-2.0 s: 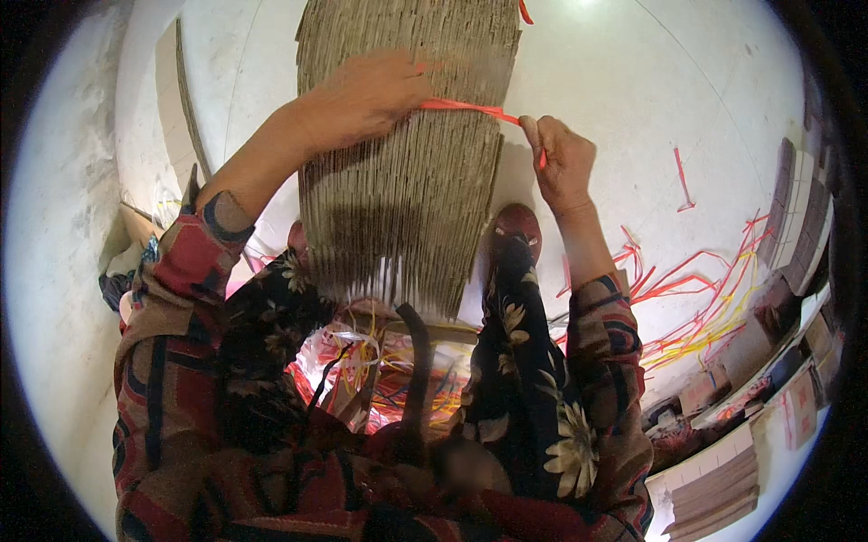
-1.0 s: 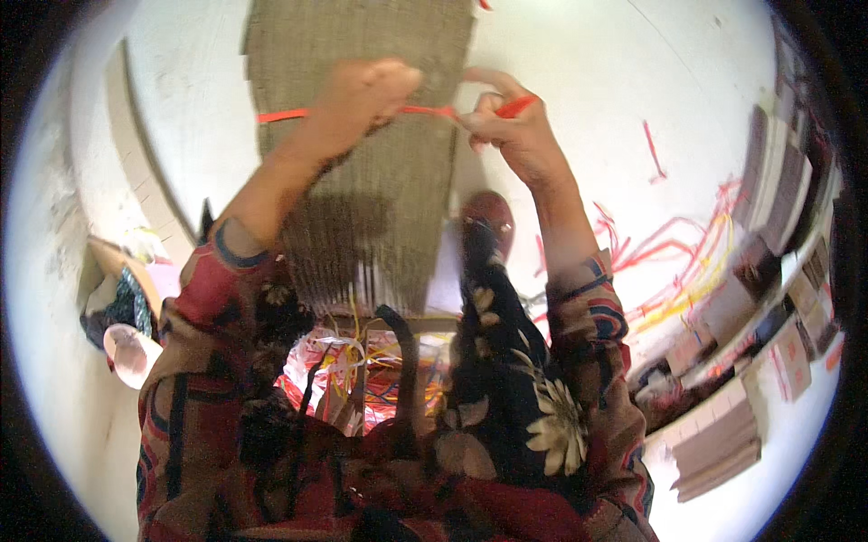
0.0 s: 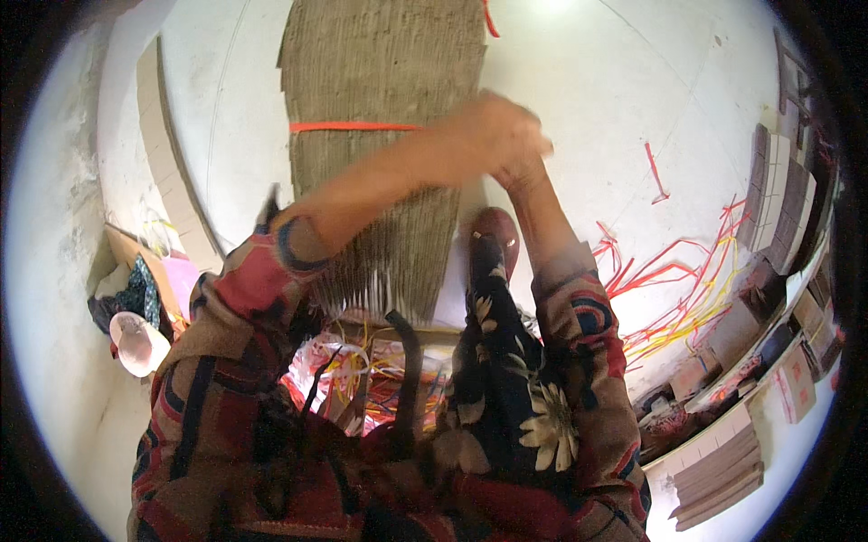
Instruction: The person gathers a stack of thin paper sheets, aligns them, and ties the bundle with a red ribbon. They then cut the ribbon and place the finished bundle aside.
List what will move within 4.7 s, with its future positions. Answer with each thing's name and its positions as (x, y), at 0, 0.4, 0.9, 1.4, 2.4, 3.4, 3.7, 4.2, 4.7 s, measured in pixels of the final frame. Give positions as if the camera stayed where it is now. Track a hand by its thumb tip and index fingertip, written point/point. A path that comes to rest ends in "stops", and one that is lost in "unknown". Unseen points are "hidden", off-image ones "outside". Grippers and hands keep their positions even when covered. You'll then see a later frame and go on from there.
bundle of cardboard sheets: (380, 115) (380, 115) (380, 115) (380, 115) (380, 115) (380, 115) (304, 71) outside hidden
red ribbon: (407, 127) (449, 123) (454, 115) (449, 124) (452, 133) (455, 127) (368, 133) outside hidden
left hand: (550, 161)/(522, 151) (497, 85)/(534, 54) (451, 116)/(455, 113) (455, 126)/(472, 101) (451, 113)/(449, 109) (442, 141)/(451, 123) (335, 200)/(281, 151) (227, 32)/(202, 18) (240, 298)/(221, 265)
right hand: (488, 98)/(476, 105) (474, 123)/(461, 121) (478, 119)/(467, 119) (470, 125)/(467, 119) (455, 117)/(471, 123) (520, 163)/(510, 161) (419, 246)/(433, 185) outside (372, 202)/(352, 172)

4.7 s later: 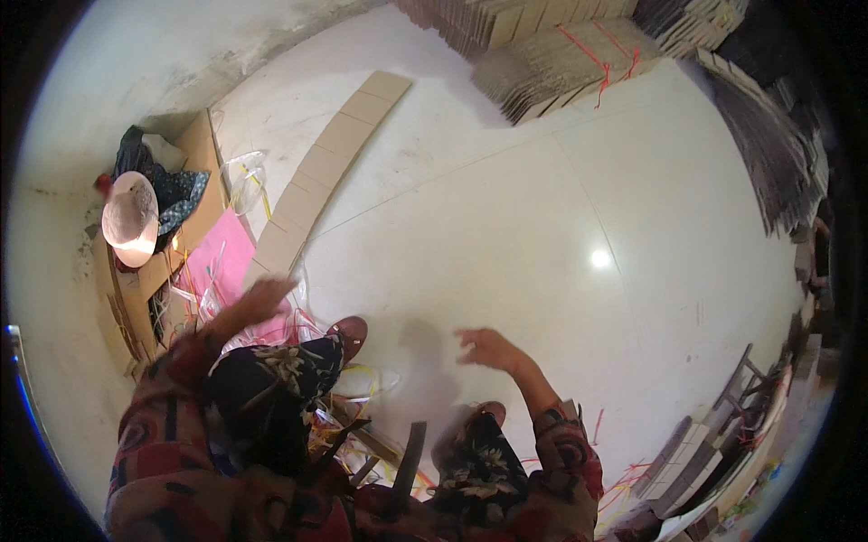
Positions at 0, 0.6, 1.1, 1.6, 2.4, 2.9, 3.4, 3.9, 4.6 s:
red ribbon: hidden hidden hidden hidden hidden hidden (193, 367) (148, 367) hidden
left hand: (288, 316)/(301, 282) (166, 344)/(146, 302) unknown
right hand: (460, 357)/(457, 329) (488, 435)/(511, 402) (533, 394)/(528, 378) (529, 385)/(547, 366) (512, 432)/(524, 409) (494, 433)/(501, 416) (492, 454)/(490, 431) (425, 458)/(423, 433) (77, 452)/(72, 430)

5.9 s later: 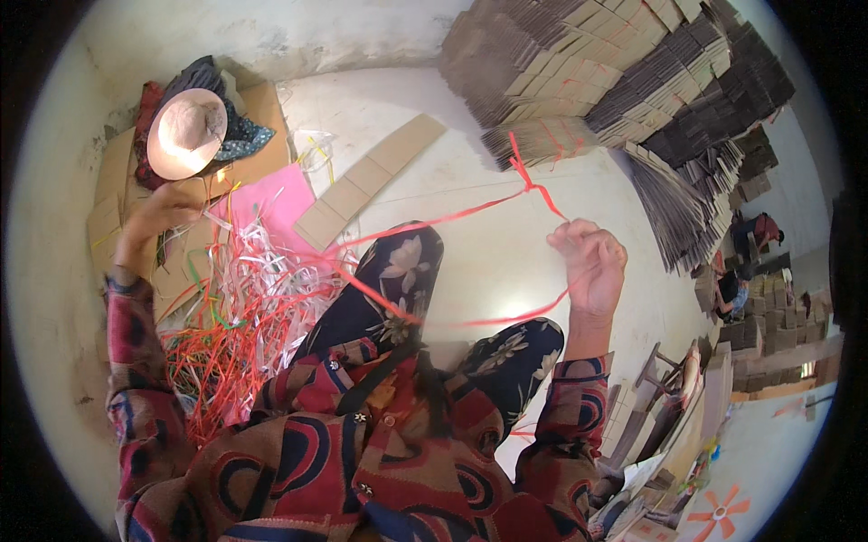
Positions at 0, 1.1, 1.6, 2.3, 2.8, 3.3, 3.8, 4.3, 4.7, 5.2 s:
red ribbon: (346, 271) (409, 298) (450, 273) (467, 274) (445, 255) (443, 259) (444, 267) (436, 275) (434, 251) (432, 268)
left hand: (198, 215)/(199, 206) (436, 249)/(436, 246) (450, 255)/(449, 256) (455, 269)/(452, 267) (437, 261)/(444, 241) (435, 262)/(438, 252) (435, 271)/(437, 260) (425, 278)/(428, 270) (426, 264)/(425, 259) (413, 265)/(422, 260)
right hand: (608, 237)/(584, 253) (553, 257)/(542, 256) (472, 279)/(480, 259) (480, 274)/(478, 263) (457, 264)/(465, 251) (450, 265)/(453, 253) (452, 270)/(456, 267) (437, 279)/(446, 271) (445, 269)/(442, 258) (451, 268)/(451, 255)

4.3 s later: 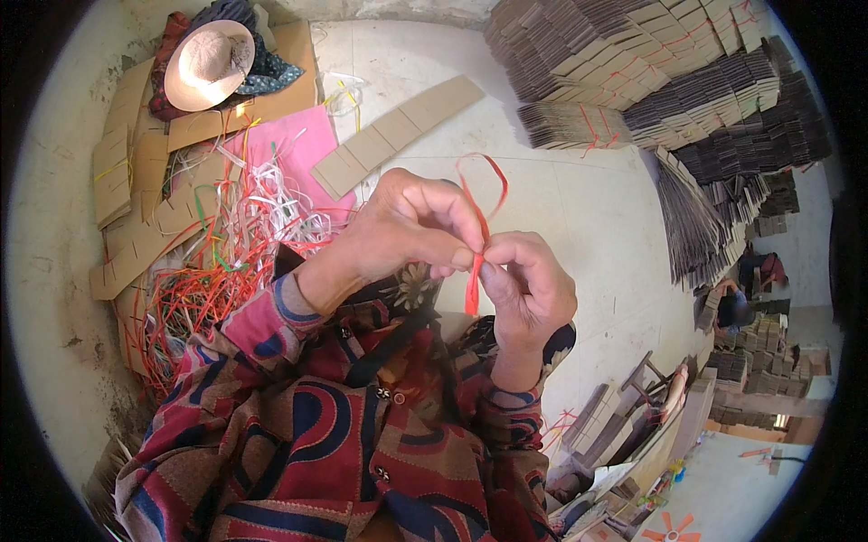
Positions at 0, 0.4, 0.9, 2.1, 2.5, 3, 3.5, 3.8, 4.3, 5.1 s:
red ribbon: (480, 255) (479, 226) (477, 246) (466, 248) (457, 252) (458, 234) (452, 241) (458, 233) (452, 248) (415, 206)
left hand: (468, 257)/(471, 248) (467, 239)/(467, 233) (459, 240)/(466, 234) (444, 254)/(453, 242) (438, 248)/(445, 247) (435, 242)/(442, 241) (435, 241)/(439, 238) (445, 253)/(451, 235) (444, 242)/(439, 240) (397, 207)/(405, 208)
right hand: (481, 260)/(493, 252) (487, 248)/(489, 237) (496, 249)/(499, 235) (474, 257)/(483, 244) (482, 252)/(486, 232) (468, 247)/(469, 238) (469, 246)/(456, 243) (468, 250)/(458, 246) (468, 251)/(458, 247) (489, 247)/(486, 245)

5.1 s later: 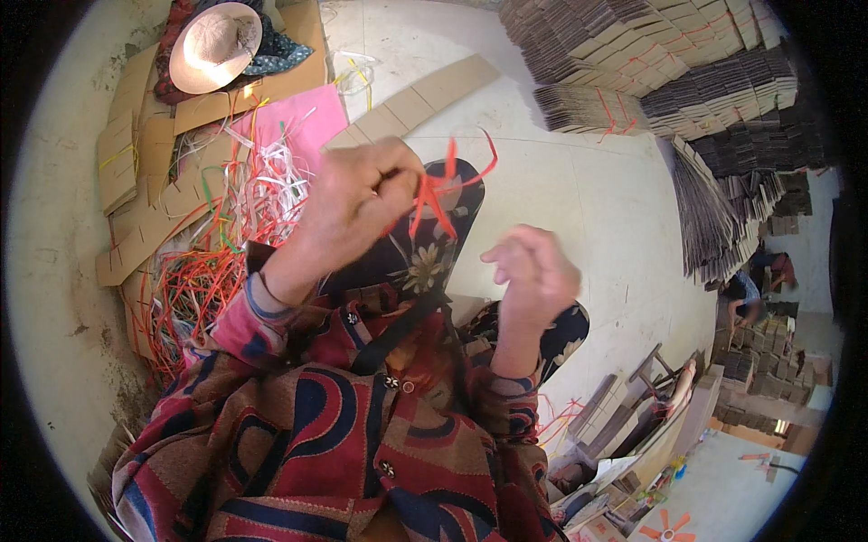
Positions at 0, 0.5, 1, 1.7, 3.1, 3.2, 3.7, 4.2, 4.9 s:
red ribbon: (430, 187) (472, 204) (461, 218) (475, 213) (476, 190) (468, 173) (436, 196) (523, 146) (602, 258)
left hand: (410, 187)/(419, 188) (443, 211)/(450, 207) (439, 210)/(440, 210) (456, 203)/(460, 196) (456, 182)/(464, 179) (439, 167)/(446, 168) (276, 1)/(285, 4) outside (608, 270)/(598, 268)
right hand: (508, 233)/(504, 230) (469, 233)/(479, 218) (482, 238)/(475, 232) (480, 229)/(472, 220) (487, 231)/(482, 220) (490, 235)/(484, 223) (612, 259)/(610, 255) (650, 288)/(652, 277) (564, 276)/(570, 266)

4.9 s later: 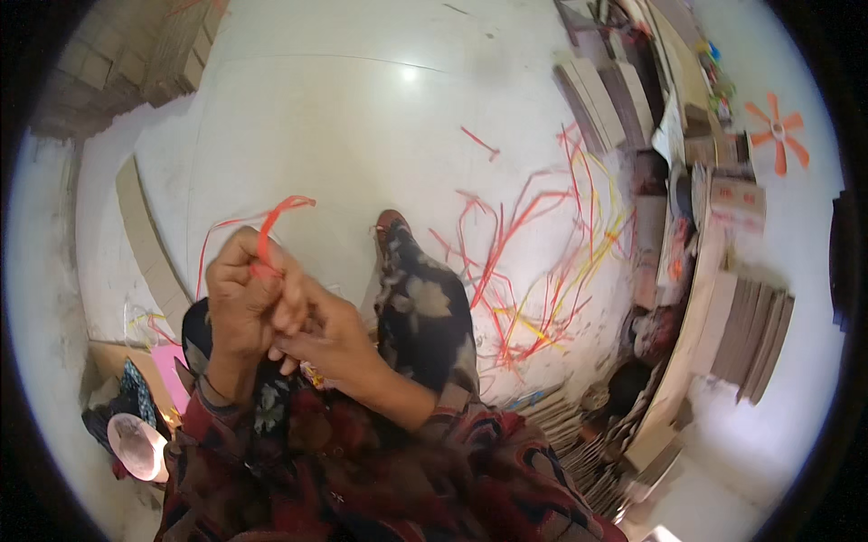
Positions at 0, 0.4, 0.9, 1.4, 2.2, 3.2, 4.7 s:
red ribbon: (269, 224) (366, 344) (405, 338) (343, 206) (330, 221) (299, 324) (301, 296)
short red ribbon piece: (553, 291) (553, 291) (553, 291) (553, 291) (573, 261) (568, 272) (568, 272)
left hand: (271, 271)/(275, 263) (339, 348)/(337, 346) (307, 302)/(311, 287) (238, 233)/(242, 219) (214, 241)/(236, 238) (228, 245)/(240, 247) (257, 253)/(263, 241)
right hand: (285, 332)/(281, 279) (368, 373)/(386, 346) (458, 350)/(440, 342) (477, 250)/(486, 230) (563, 273)/(568, 262) (579, 306)/(578, 296) (518, 335)/(517, 327)

